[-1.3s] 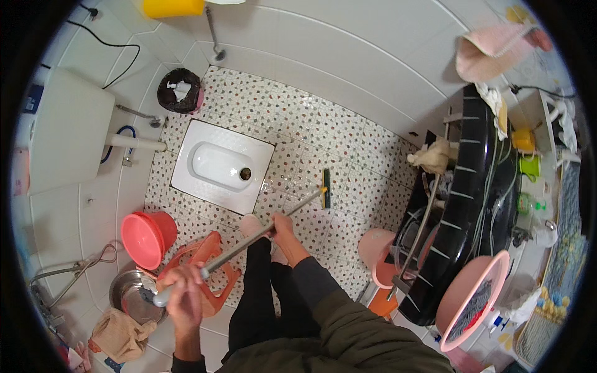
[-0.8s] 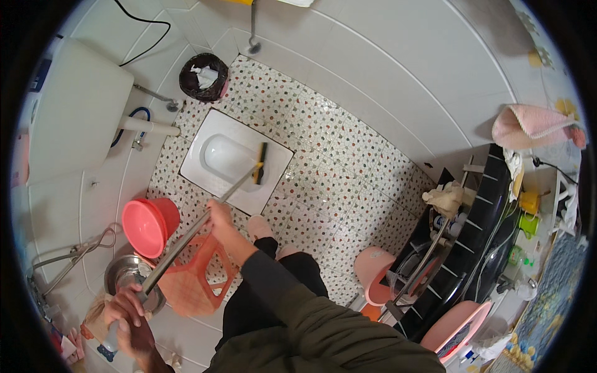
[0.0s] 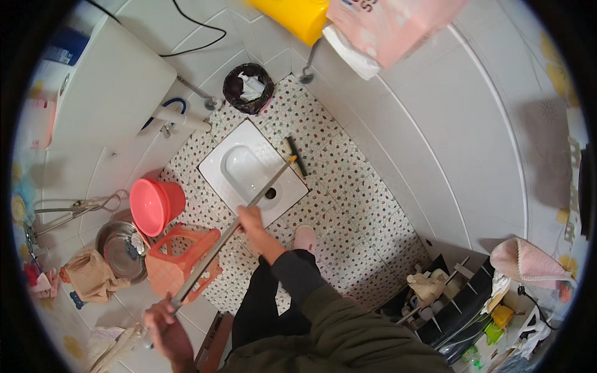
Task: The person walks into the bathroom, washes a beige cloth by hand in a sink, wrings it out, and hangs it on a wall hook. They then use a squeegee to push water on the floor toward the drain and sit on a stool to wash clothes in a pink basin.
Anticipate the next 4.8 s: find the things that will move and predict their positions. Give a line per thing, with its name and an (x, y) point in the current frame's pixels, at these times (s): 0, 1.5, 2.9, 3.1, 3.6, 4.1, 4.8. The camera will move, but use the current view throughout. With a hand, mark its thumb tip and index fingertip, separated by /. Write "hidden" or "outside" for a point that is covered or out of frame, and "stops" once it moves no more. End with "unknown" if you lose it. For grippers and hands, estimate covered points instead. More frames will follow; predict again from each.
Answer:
long-handled floor squeegee: (239, 221) (244, 222) (226, 204) (224, 187) (295, 294) (238, 186) (245, 169)
left hand: (155, 318)/(165, 323) (315, 273)/(302, 284) (354, 279)/(353, 277) (350, 275)/(349, 273) (374, 286)/(373, 283) (357, 276)/(356, 273) (397, 274)/(396, 273)
right hand: (240, 206)/(240, 215) (252, 214)/(258, 212) (229, 202)/(230, 201) (232, 180)/(229, 182) (293, 303)/(292, 302) (246, 180)/(241, 179) (251, 162)/(250, 169)

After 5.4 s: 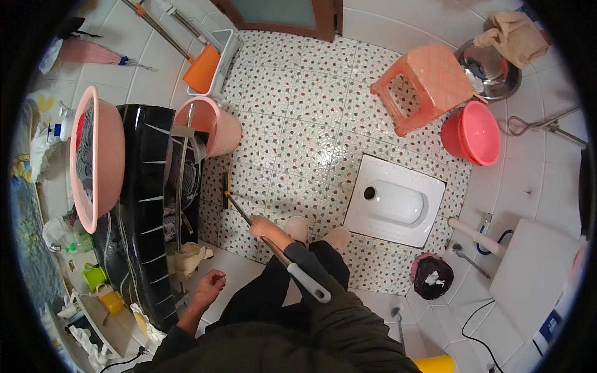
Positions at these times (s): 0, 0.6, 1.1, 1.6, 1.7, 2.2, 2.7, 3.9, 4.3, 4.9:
long-handled floor squeegee: (261, 235) (426, 280) (363, 232) (403, 260) (389, 235) (429, 284) (388, 281) (405, 296) (403, 294) (435, 261)
left hand: (225, 280)/(224, 277) (236, 271)/(236, 270) (231, 266)/(231, 263) (251, 266)/(251, 264) (251, 265)/(252, 263) (249, 269)/(251, 266) (251, 268)/(251, 266) (260, 269)/(261, 266) (258, 272)/(260, 269) (274, 244)/(273, 243)
right hand: (252, 228)/(251, 220) (422, 289)/(424, 272) (361, 238)/(359, 223) (402, 276)/(400, 256) (385, 237)/(383, 219) (427, 285)/(427, 278) (385, 290)/(386, 273) (407, 292)/(406, 284) (405, 289)/(404, 287) (444, 267)/(437, 264)

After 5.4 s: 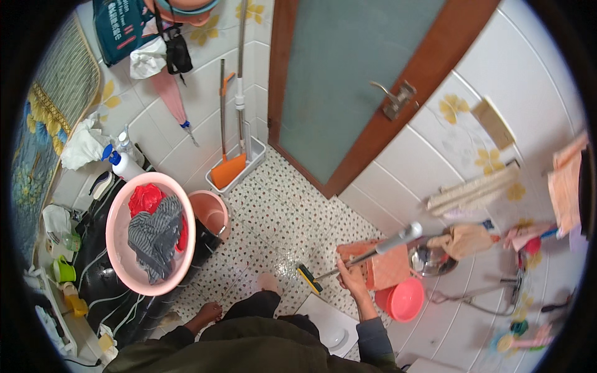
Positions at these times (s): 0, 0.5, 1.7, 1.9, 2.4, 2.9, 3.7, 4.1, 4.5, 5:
long-handled floor squeegee: (350, 264) (321, 129) (254, 76) (248, 71) (248, 71) (247, 71) (248, 61) (247, 69) (250, 86) (253, 85)
left hand: (221, 309)/(221, 311) (233, 313)/(233, 318) (274, 305)/(272, 308) (272, 303)/(270, 307) (267, 291)/(264, 295) (270, 298)/(268, 302) (265, 298)/(263, 303) (265, 297)/(264, 302) (261, 296)/(266, 303) (259, 283)/(263, 289)
right hand: (341, 260)/(342, 270) (310, 124)/(318, 129) (250, 63)/(256, 67) (244, 64)/(249, 67) (242, 67)/(249, 72) (243, 61)/(248, 67) (245, 49)/(249, 56) (243, 59)/(247, 66) (245, 79)/(252, 82) (245, 83)/(255, 78)

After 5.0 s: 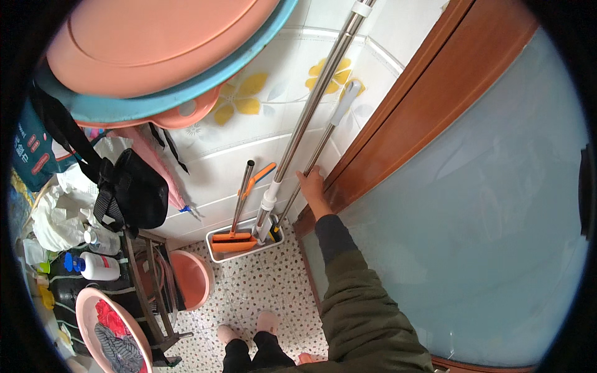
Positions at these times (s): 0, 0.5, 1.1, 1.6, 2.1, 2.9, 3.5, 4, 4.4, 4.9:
long-handled floor squeegee: (309, 169) (283, 144) stops
light pink plastic basin: (114, 336) (114, 336) (114, 336) (114, 336) (114, 336) (125, 335) (137, 365) outside outside (219, 363)
grey striped garment: (119, 351) (119, 351) (119, 351) (119, 351) (119, 351) (127, 347) outside outside outside (220, 369)
red garment: (110, 318) (110, 318) (110, 318) (110, 318) (110, 318) (115, 316) (125, 357) outside (200, 371) (223, 357)
left hand: outside outside outside outside (104, 368)/(107, 364) (84, 303)/(90, 301) (88, 323)/(93, 329) (138, 342)/(141, 346) (197, 347)/(190, 347) (222, 340)/(215, 339)
right hand: (296, 173)/(313, 169) (303, 178)/(317, 168) (294, 320)/(297, 323) (245, 331)/(245, 333) (206, 338)/(205, 338) (154, 350)/(161, 347) outside outside outside outside

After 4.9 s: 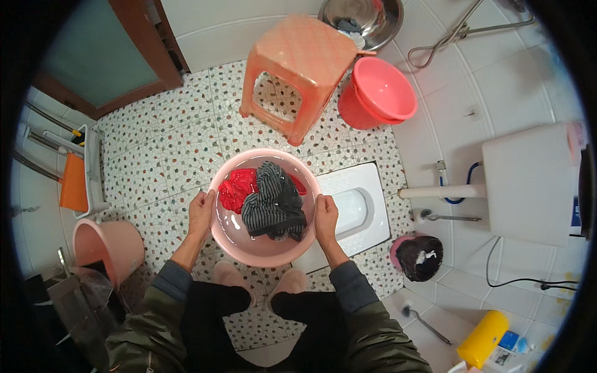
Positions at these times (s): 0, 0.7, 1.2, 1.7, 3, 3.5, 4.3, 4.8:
light pink plastic basin: (265, 207) (268, 187) (267, 186) (282, 185) (291, 183) stops
grey striped garment: (274, 203) (275, 185) (273, 186) (288, 183) (280, 197) (285, 189) (271, 193) (368, 202)
red garment: (238, 188) (252, 171) (300, 172) stops
left hand: (212, 191)/(212, 204) (230, 179)/(232, 187) (228, 183)/(225, 187) (248, 196)/(249, 196) (278, 185)/(286, 187) (285, 174)/(293, 183) (281, 179)/(280, 181) (376, 182)/(377, 194)
right hand: (321, 196)/(316, 202) (309, 176)/(308, 181) (295, 180)/(303, 178) (303, 189)/(314, 183) (296, 186)/(294, 190) (291, 191)/(296, 191) (286, 189)/(280, 193) (376, 185)/(368, 187)

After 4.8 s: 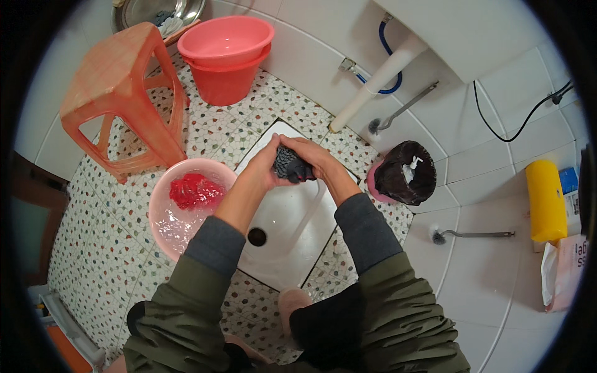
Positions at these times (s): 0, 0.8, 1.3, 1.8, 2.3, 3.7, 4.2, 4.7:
grey striped garment: (292, 164) (297, 204) (212, 235) (202, 237) (273, 160) (194, 237) (183, 221) (191, 225)
left hand: (281, 133)/(296, 146) (296, 181)/(306, 185) (198, 220)/(203, 219) (190, 219)/(201, 220) (259, 140)/(270, 146) (187, 220)/(204, 223) (173, 214)/(187, 215) (181, 221)/(191, 223)
right hand: (284, 136)/(281, 147) (287, 181)/(297, 185) (210, 223)/(212, 213) (195, 225)/(199, 219) (259, 137)/(261, 147) (194, 226)/(197, 224) (176, 227)/(181, 234) (205, 205)/(213, 207)

